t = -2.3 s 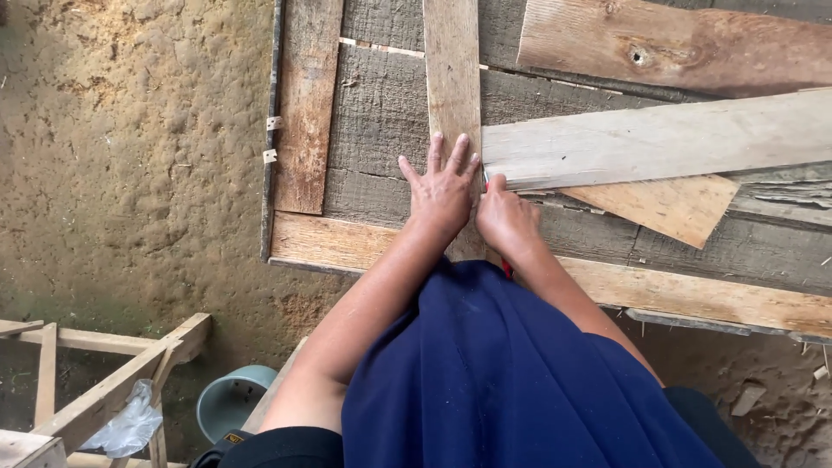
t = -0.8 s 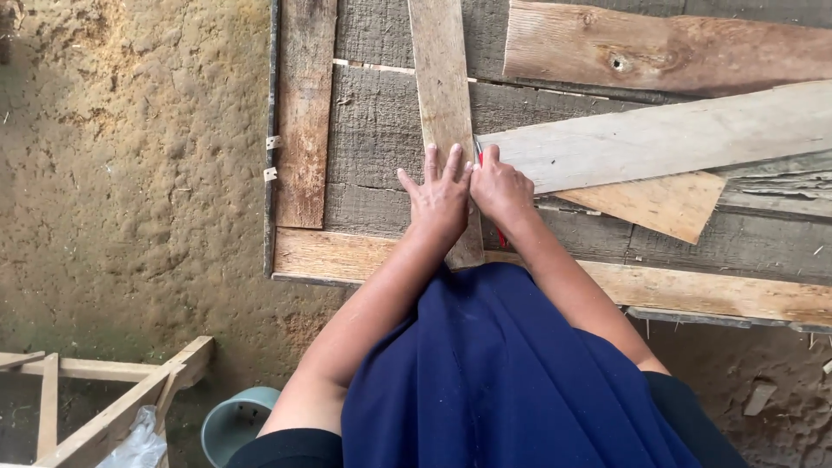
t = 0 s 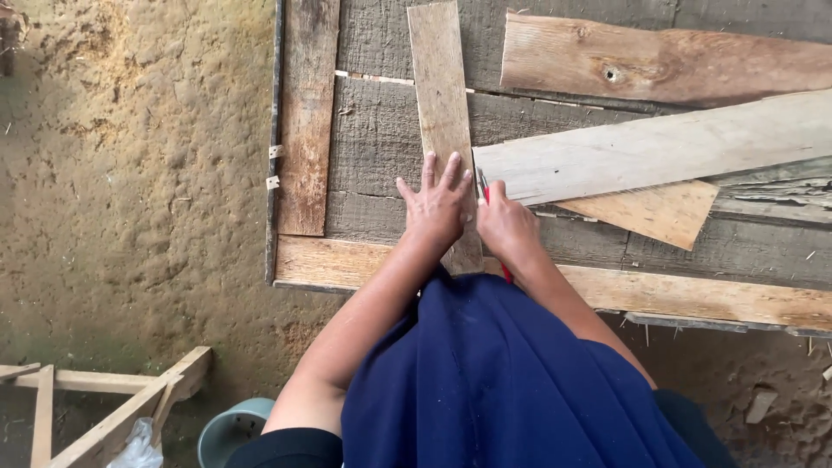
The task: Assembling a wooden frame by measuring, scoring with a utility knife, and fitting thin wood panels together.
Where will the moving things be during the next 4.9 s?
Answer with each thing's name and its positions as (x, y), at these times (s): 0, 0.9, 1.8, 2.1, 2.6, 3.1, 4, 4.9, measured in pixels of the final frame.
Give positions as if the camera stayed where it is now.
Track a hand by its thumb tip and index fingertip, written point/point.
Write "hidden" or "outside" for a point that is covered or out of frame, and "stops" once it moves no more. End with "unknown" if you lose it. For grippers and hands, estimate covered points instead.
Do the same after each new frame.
red utility knife: (494, 224) (527, 248) (501, 263) (501, 263) (501, 263) (501, 263) hidden hidden
straight tan wood strip: (445, 134) (444, 137) (344, 141) stops
long pale veneer strip: (689, 143) (689, 143) (745, 154) (799, 164) outside (822, 6) outside outside
left hand: (460, 215)/(466, 178) (425, 184)/(409, 161) (463, 196)/(436, 181) (436, 185)/(434, 179) (474, 134)/(468, 124) (460, 23)/(498, 3) (499, 9)/outside outside
right hand: (484, 203)/(493, 200) (518, 227)/(520, 223) (580, 206)/(590, 202) (643, 200)/(650, 195) (712, 156)/(725, 142) (728, 68)/(740, 64) (710, 27)/(728, 21) (694, 20)/(707, 31)

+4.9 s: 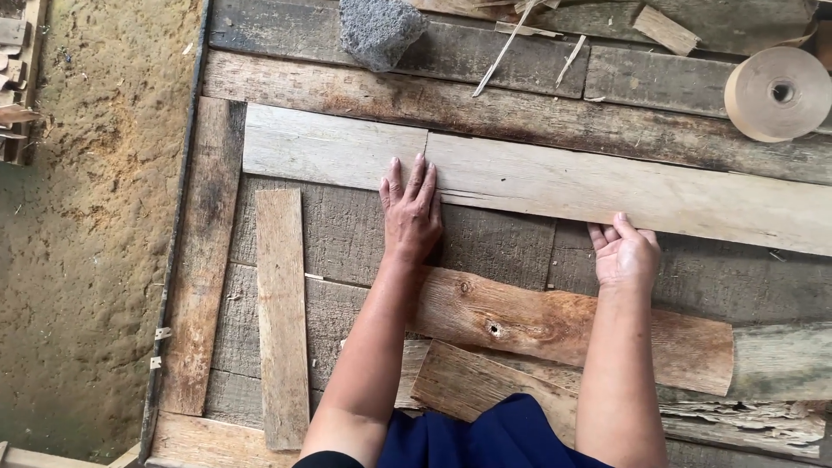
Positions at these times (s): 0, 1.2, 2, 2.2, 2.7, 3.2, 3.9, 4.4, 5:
long pale veneer strip: (643, 195) (695, 187) (694, 181) (676, 182) (640, 186) (635, 192) (644, 194) (669, 203) (632, 183)
left hand: (437, 195)/(434, 166) (434, 185)/(432, 156) (433, 182)/(430, 153) (432, 183)/(429, 154) (431, 185)/(427, 157) (419, 183)/(425, 158) (430, 190)/(422, 168) (432, 194)/(428, 174) (367, 279)/(363, 262)
right hand: (625, 214)/(640, 222) (635, 206)/(624, 220) (635, 200)/(623, 214) (630, 205)/(619, 218) (630, 209)/(619, 222) (630, 215)/(619, 227) (628, 217)/(620, 230) (636, 217)/(628, 231) (522, 317)/(525, 308)

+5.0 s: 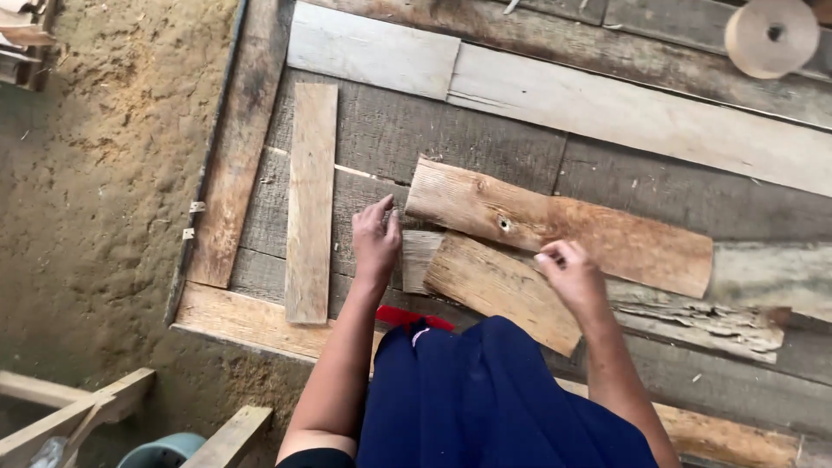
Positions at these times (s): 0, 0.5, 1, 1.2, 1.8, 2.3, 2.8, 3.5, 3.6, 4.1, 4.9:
red utility knife: (411, 319) (411, 319) (411, 319) (411, 319) (411, 319) (414, 314) (476, 312) (562, 305) (570, 291) (542, 254) (446, 233)
straight tan wood strip: (311, 203) (311, 203) (318, 187) (332, 189) (329, 194) (329, 194) (329, 194) (329, 194) (329, 194) (343, 196) (319, 216)
reddish-brown veneer with knothole: (556, 227) (559, 225) (557, 238) (557, 238) (557, 238) (575, 239) (541, 229) (468, 284) (473, 270) (468, 203) (332, 209)
short orange-tan veneer piece: (502, 289) (508, 289) (529, 307) (529, 307) (535, 315) (507, 434) (507, 434) (507, 434) (507, 434) (507, 434) (529, 307)
long greenish-grey stained veneer: (761, 276) (761, 276) (761, 276) (761, 276) (761, 276) (761, 276) (761, 276) (761, 276) (761, 276) (761, 276) (660, 261)
left hand: (395, 214)/(393, 197) (416, 204)/(409, 186) (336, 225)/(288, 203) (319, 220)/(286, 195) (422, 226)/(406, 212) (446, 220)/(414, 192) (373, 181)/(372, 158) (336, 187)/(338, 161) (329, 186)/(311, 154) (354, 225)/(334, 220) (341, 244)/(325, 234)
right hand: (538, 264)/(541, 256) (522, 284)/(523, 268) (553, 280)/(549, 269) (574, 257)/(578, 242) (510, 302)/(516, 266) (419, 317)/(418, 301) (479, 305)/(474, 292) (555, 311)/(553, 293) (561, 302)/(555, 286) (519, 256)/(529, 247) (469, 246)/(474, 223)

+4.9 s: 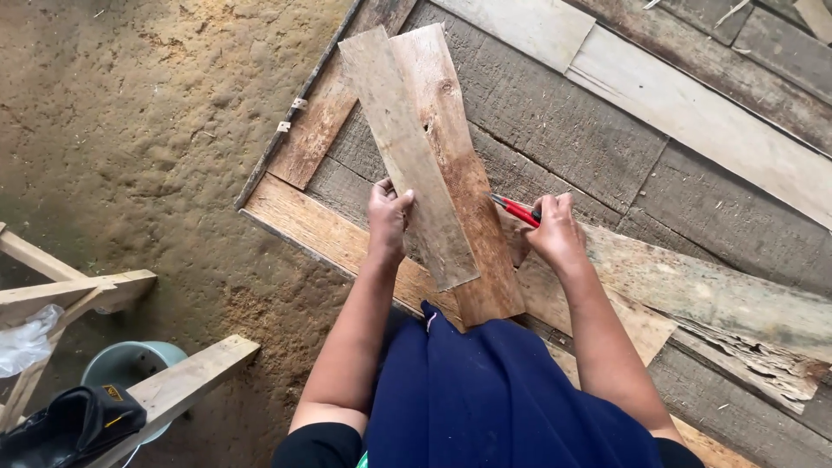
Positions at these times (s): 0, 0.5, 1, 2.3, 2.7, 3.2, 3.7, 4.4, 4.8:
red utility knife: (520, 212) (584, 200) (487, 214) (438, 225) (445, 220) (445, 226) (444, 224) (444, 230) (443, 234)
straight tan wood strip: (408, 159) (343, 118) (424, 133) (434, 111) (430, 116) (431, 124) (437, 124) (442, 128) (432, 134)
short orange-tan veneer piece: (591, 307) (614, 309) stops
long greenish-grey stained veneer: (734, 299) (709, 269) stops
left hand: (411, 194)/(396, 179) (359, 165)/(339, 152) (430, 173)/(409, 146) (437, 129)/(429, 99) (397, 111)/(375, 87) (397, 114)/(385, 107) (438, 114)/(431, 82) (437, 115)/(432, 79) (455, 105)/(413, 82)
right hand: (526, 232)/(539, 210) (581, 216)/(586, 203) (469, 227)/(473, 206) (437, 241)/(477, 191) (438, 245)/(481, 196) (445, 249)/(485, 201) (445, 249)/(486, 201) (445, 250)/(488, 203) (465, 247)/(458, 223)

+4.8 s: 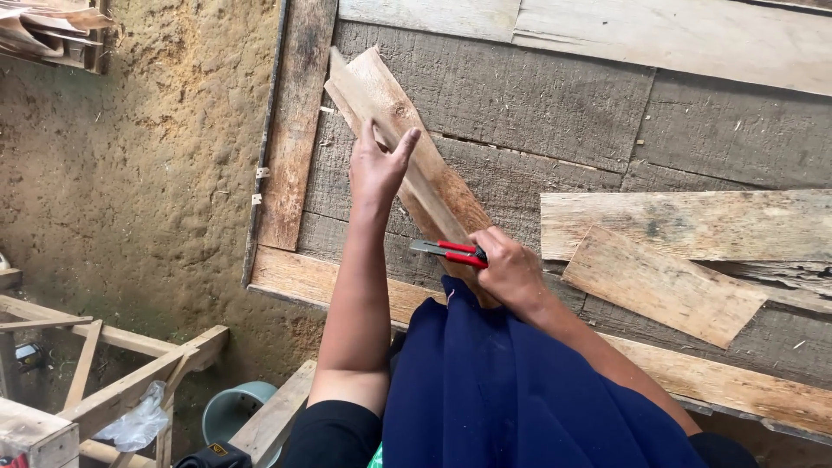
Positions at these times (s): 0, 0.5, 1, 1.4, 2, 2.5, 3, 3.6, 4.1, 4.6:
red utility knife: (458, 252) (515, 232) (504, 232) (542, 213) (558, 170) (468, 206) (448, 227) (448, 226) (446, 229) (451, 234)
straight tan wood strip: (406, 175) (394, 144) (418, 159) (393, 168) (534, 162) (423, 157) (408, 160) (414, 158) (409, 158) (413, 152)
left hand: (421, 132)/(375, 120) (373, 138)/(357, 120) (397, 156)/(366, 127) (342, 136)/(329, 132) (507, 249)/(496, 202) (419, 177)/(413, 164) (408, 172)/(366, 148) (411, 150)/(392, 118) (414, 148)/(394, 114) (423, 155)/(394, 110)
right hand: (481, 262)/(467, 241) (499, 254)/(500, 236) (496, 250)/(494, 236) (518, 224)/(517, 213) (516, 174)/(522, 165) (450, 228)/(463, 188) (441, 256)/(467, 194) (446, 253)/(470, 190) (447, 254)/(470, 192) (448, 265)/(483, 206)

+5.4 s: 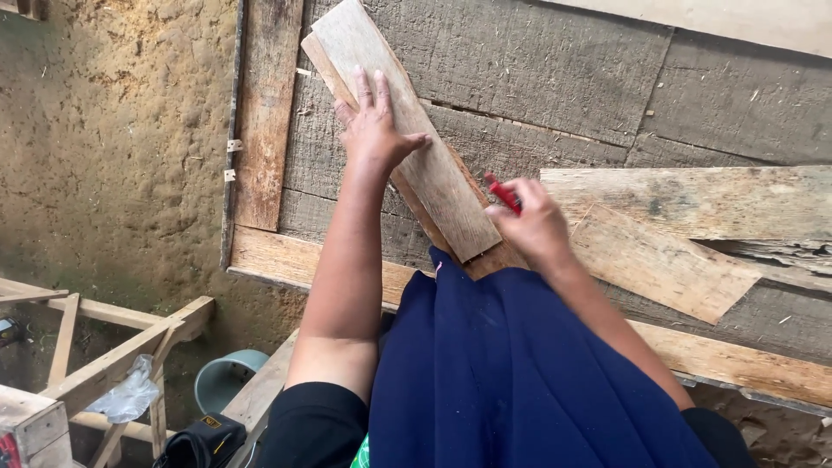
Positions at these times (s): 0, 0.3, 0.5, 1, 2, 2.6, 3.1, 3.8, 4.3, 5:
red utility knife: (506, 196) (442, 232) (442, 232) (438, 233) (524, 176) (395, 59) (370, 43) (391, 74) (413, 99) (433, 105)
right hand: (493, 208)/(501, 194) (444, 248)/(461, 193) (449, 253)/(457, 198) (447, 255)/(454, 199) (522, 185)/(515, 171) (402, 83)/(391, 33) (377, 61)/(361, 13) (401, 98)/(387, 53) (428, 126)/(408, 79) (445, 124)/(427, 74)

